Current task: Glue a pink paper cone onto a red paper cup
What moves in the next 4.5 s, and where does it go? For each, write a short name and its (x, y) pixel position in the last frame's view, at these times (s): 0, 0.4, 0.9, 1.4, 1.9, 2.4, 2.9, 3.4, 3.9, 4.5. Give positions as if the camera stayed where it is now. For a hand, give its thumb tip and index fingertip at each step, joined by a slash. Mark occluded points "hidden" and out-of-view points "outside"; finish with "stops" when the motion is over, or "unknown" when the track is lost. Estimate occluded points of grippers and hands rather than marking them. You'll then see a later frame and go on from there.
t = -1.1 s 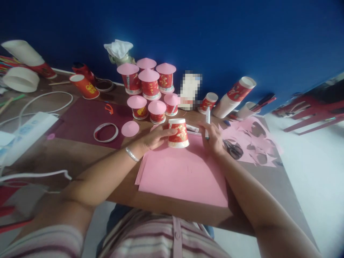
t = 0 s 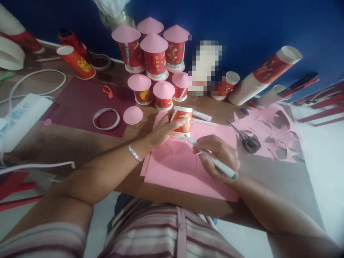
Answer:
white marker with teal end: (212, 158) (211, 161) (207, 159) (205, 158) (205, 158) (205, 157) (203, 157) stops
right hand: (199, 153)/(196, 150) (193, 150)/(195, 151) (192, 147)/(193, 150) (192, 147)/(191, 149) (192, 146)/(192, 151) (192, 146)/(191, 151) (193, 146)/(191, 151) (193, 147)/(190, 151) (192, 148)/(188, 149) (192, 149)/(187, 149)

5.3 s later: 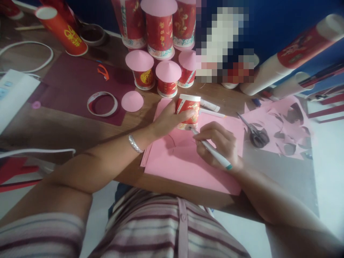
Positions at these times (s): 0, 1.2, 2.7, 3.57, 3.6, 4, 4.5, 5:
right hand: (199, 141)/(195, 140) (199, 139)/(203, 141) (199, 137)/(200, 140) (201, 138)/(201, 141) (202, 138)/(201, 142) (200, 139)/(199, 144) (199, 139)/(199, 144) (198, 139)/(200, 142)

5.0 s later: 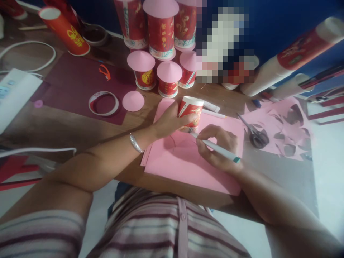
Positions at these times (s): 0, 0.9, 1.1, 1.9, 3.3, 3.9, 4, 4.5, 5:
white marker with teal end: (216, 148) (215, 148) (215, 149) (210, 150) (215, 154) (210, 151) (210, 151) (210, 150) (209, 158)
right hand: (198, 138)/(200, 141) (198, 139)/(200, 142) (199, 139)/(201, 142) (196, 140)/(196, 145) (200, 142)/(199, 147) (197, 140)/(196, 143) (197, 140)/(196, 144) (198, 139)/(197, 143) (195, 148)/(194, 153)

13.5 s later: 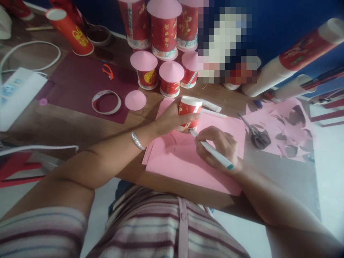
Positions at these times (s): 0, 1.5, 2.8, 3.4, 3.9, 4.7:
white marker with teal end: (212, 150) (211, 158) (209, 152) stops
left hand: (205, 117)/(194, 106) (197, 102)/(190, 108) (200, 111)/(191, 106) stops
right hand: (199, 139)/(198, 143) (196, 149)/(195, 153) (198, 140)/(196, 144) stops

